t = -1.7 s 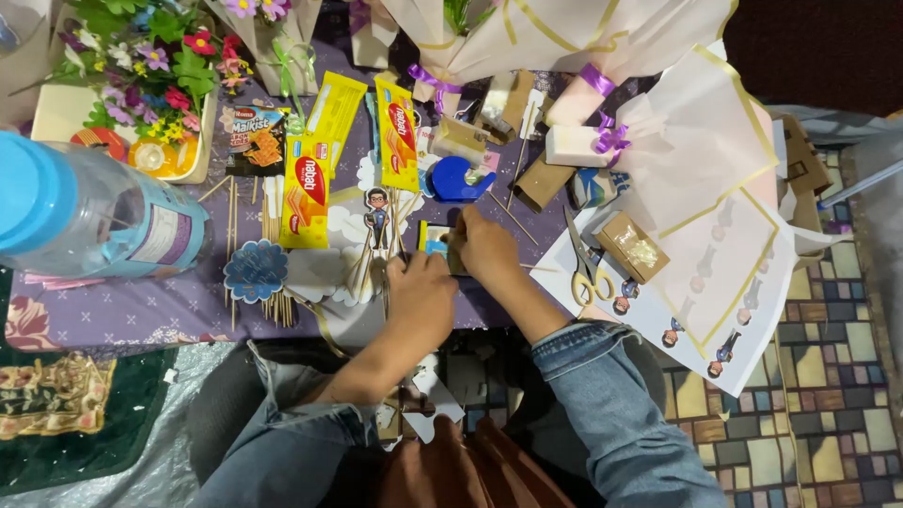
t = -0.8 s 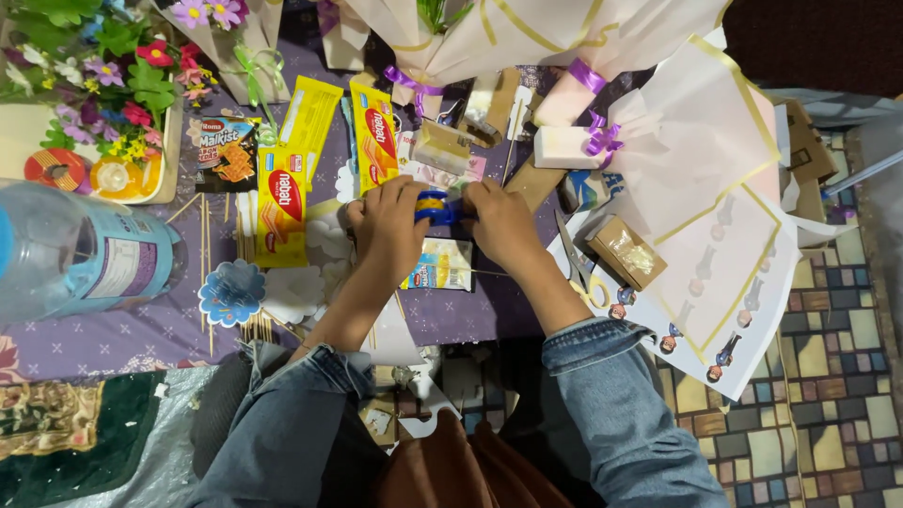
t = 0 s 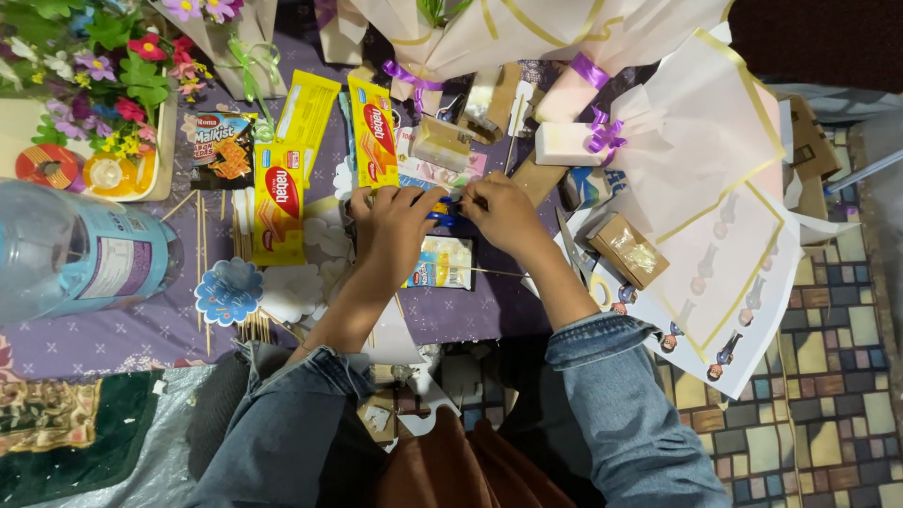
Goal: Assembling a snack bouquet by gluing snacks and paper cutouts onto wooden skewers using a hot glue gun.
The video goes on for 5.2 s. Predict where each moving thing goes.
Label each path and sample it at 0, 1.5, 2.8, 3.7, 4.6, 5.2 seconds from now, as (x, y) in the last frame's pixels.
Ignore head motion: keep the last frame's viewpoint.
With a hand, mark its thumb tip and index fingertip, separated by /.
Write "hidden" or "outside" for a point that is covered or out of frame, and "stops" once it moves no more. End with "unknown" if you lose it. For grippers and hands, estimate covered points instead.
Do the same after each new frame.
blue tape dispenser: (447, 212) (453, 217) (420, 215) stops
left hand: (431, 220)/(439, 192) (435, 220)/(435, 193) (455, 265)/(456, 259) (418, 253)/(423, 245) (386, 275)/(389, 259) (384, 286)/(386, 264)
right hand: (464, 207)/(468, 205) (488, 210)/(492, 212) (470, 258)/(478, 256) (445, 245)/(444, 241) (422, 256)/(431, 254) (427, 253)/(426, 242)

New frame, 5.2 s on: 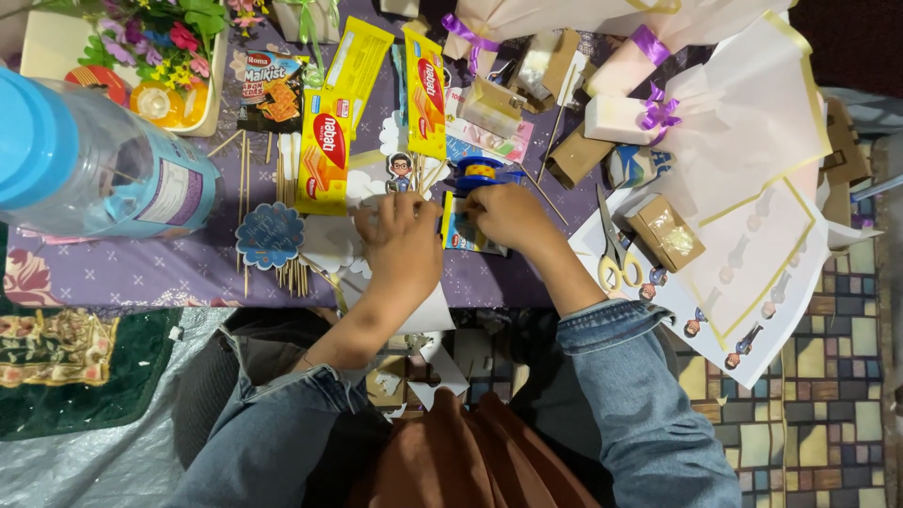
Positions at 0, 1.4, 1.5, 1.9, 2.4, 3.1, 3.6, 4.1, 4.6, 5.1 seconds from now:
small white, blue and yellow snack packet: (467, 226) (457, 220) (457, 220) (463, 223) (465, 221) (484, 217) (482, 204) stops
wooden skewer: hidden (568, 251) (568, 251) (571, 253) (566, 248) (519, 226) (523, 216) stops
left hand: (432, 242)/(435, 219) (473, 276)/(459, 250) (472, 275)/(458, 249) (473, 275)/(460, 244) (474, 271)/(466, 251) (450, 200)/(450, 175) (457, 200)/(452, 156) (460, 194)/(455, 154) (460, 196)/(458, 159) (474, 189)/(460, 161)
right hand: (472, 215)/(470, 204) (464, 221)/(473, 212) (463, 222)/(474, 211) (466, 217)/(480, 203) (469, 206)/(482, 194) (533, 235)/(530, 224) (532, 225)/(539, 217) stops

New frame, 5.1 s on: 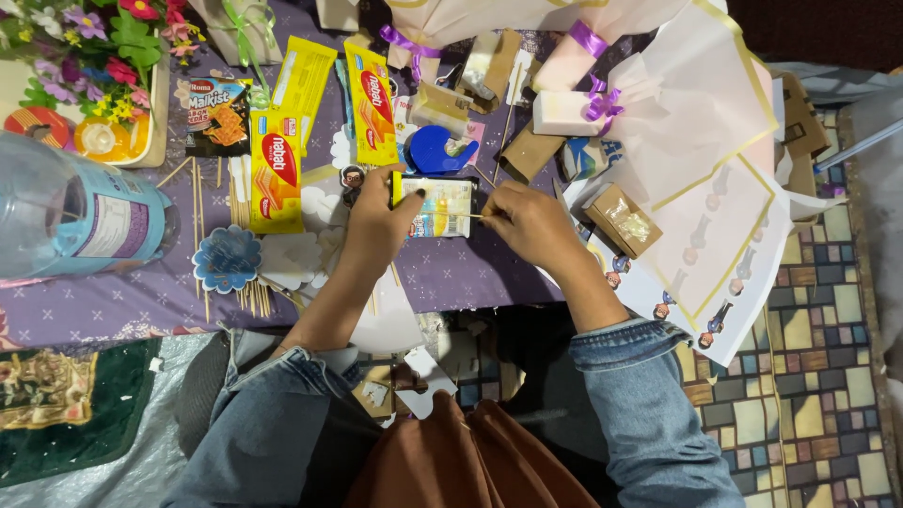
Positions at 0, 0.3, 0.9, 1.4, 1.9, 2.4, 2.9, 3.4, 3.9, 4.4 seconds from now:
blue tape dispenser: (439, 150) (439, 150) (439, 150) (439, 150) (439, 150) (439, 150) (439, 150) (444, 150) (441, 180) (449, 182)
small white, blue and yellow snack packet: (433, 206) (438, 207) (447, 215) (445, 210) (439, 202) (445, 216) (455, 233) stops
wooden skewer: (476, 216) (472, 219) (473, 226) (483, 223) (483, 216) (486, 223) (490, 232) stops
left hand: (420, 198)/(405, 170) (445, 203)/(415, 173) (447, 215)/(432, 195) (447, 208)/(424, 189) (441, 197)/(398, 167) (429, 204)/(429, 189) (419, 196)/(429, 174) (417, 185)/(414, 138) (426, 189)/(425, 153) (438, 190)/(446, 156)
right hand: (486, 222)/(493, 219) (489, 220)/(484, 170) (479, 223)/(475, 191) (489, 208)/(481, 173) (490, 220)/(494, 214) (496, 225)/(504, 225) (506, 225)/(503, 222) (468, 173)/(478, 131) (469, 204)/(473, 176) (473, 182)/(462, 173)

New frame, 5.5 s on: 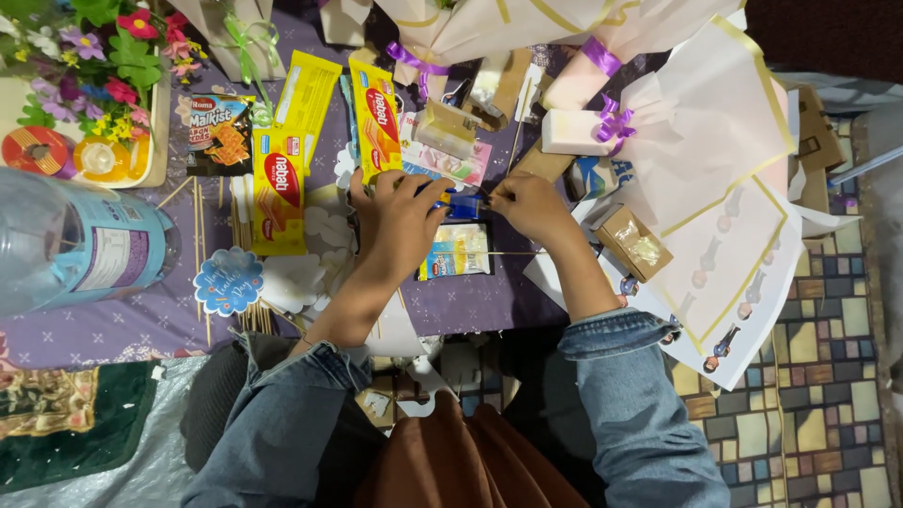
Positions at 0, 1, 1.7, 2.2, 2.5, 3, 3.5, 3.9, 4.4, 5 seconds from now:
wooden skewer: (505, 253) (505, 253) (505, 253) (505, 253) (505, 253) (505, 253) (482, 255) hidden hidden hidden
left hand: (446, 213)/(455, 183) (442, 210)/(448, 185) (465, 246)/(464, 234) (463, 267)/(461, 265) (451, 255)/(450, 252) (453, 266)/(457, 243) (441, 292)/(458, 272) (430, 296)/(458, 273) (432, 294)/(461, 272) (439, 292)/(462, 274)
right hand: (488, 199)/(495, 200) (489, 209)/(490, 204) (485, 230)/(492, 234) (493, 250)/(488, 248) (497, 253)/(493, 236) (490, 248)/(489, 244) (489, 253)/(490, 251) (476, 251)/(478, 251) (475, 249)/(477, 247) (476, 249)/(475, 242)

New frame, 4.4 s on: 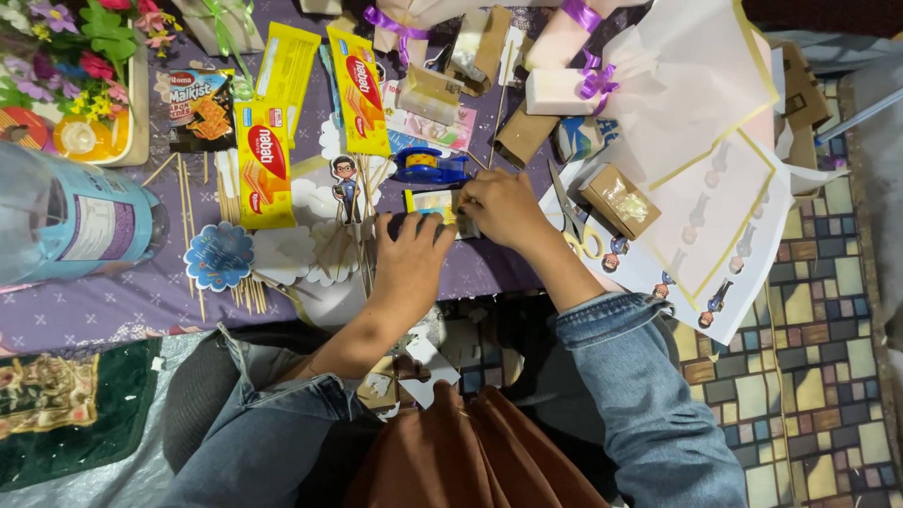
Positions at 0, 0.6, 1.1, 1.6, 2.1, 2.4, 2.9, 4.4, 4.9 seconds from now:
small white, blue and yellow snack packet: (439, 210) (438, 212) (438, 212) (440, 213) (441, 212) (440, 212) (441, 215) (355, 90) (359, 76)
wooden skewer: hidden hidden hidden hidden hidden hidden (482, 218) (366, 158) (369, 126)
yellow Nabati wafer packet: (264, 165) (264, 165) (264, 165) (264, 165) (264, 165) (264, 165) (264, 165) (196, 104) (293, 129)
bunch of yellow snack packets on skewers: (358, 92) (358, 92) (358, 92) (358, 92) (358, 92) (358, 92) (358, 92) (341, 92) (339, 95)
left hand: (426, 253)/(453, 229) (433, 253)/(454, 233) (431, 255)/(455, 230) (434, 256)/(457, 231) (435, 261)/(458, 231) (438, 271)/(458, 238) (439, 242)/(450, 244) (229, 156)/(217, 135) (271, 132)/(290, 126)
right hand: (467, 210)/(468, 208) (468, 211)/(467, 203) (472, 213)/(465, 198) (467, 211)/(474, 183) (463, 209)/(477, 185) (463, 206)/(475, 185) (494, 206)/(494, 193) (356, 162)/(361, 140) (382, 146)/(368, 131)

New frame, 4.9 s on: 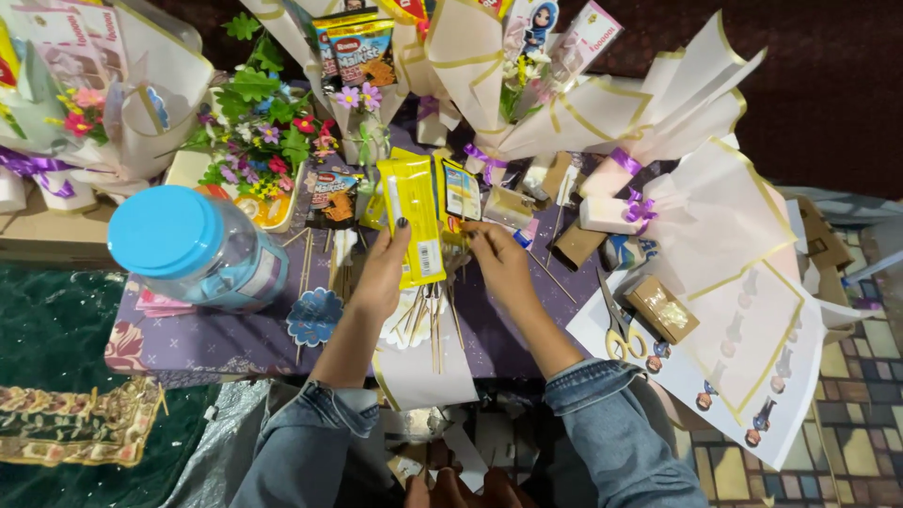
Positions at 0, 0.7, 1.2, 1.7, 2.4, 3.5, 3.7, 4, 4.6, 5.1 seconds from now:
yellow Nabati wafer packet: (412, 222) (537, 299) (546, 295) (533, 305) (509, 319) stops
left hand: (404, 221)/(409, 219) (485, 295)/(514, 249) (498, 305)/(520, 281) (453, 260)/(448, 227) (385, 267)/(392, 276) (383, 269)/(369, 269) (388, 265)/(374, 267) (396, 261)/(369, 254) (390, 243)/(381, 250) (394, 239)/(389, 231)
right hand: (475, 240)/(467, 229) (543, 310)/(548, 299) (555, 307)/(554, 285) (541, 300)/(531, 289) (513, 300)/(511, 290) (512, 291)/(517, 292) (510, 294)/(516, 294) (509, 296)/(515, 297) (514, 290)/(520, 293) (514, 277)/(520, 283)

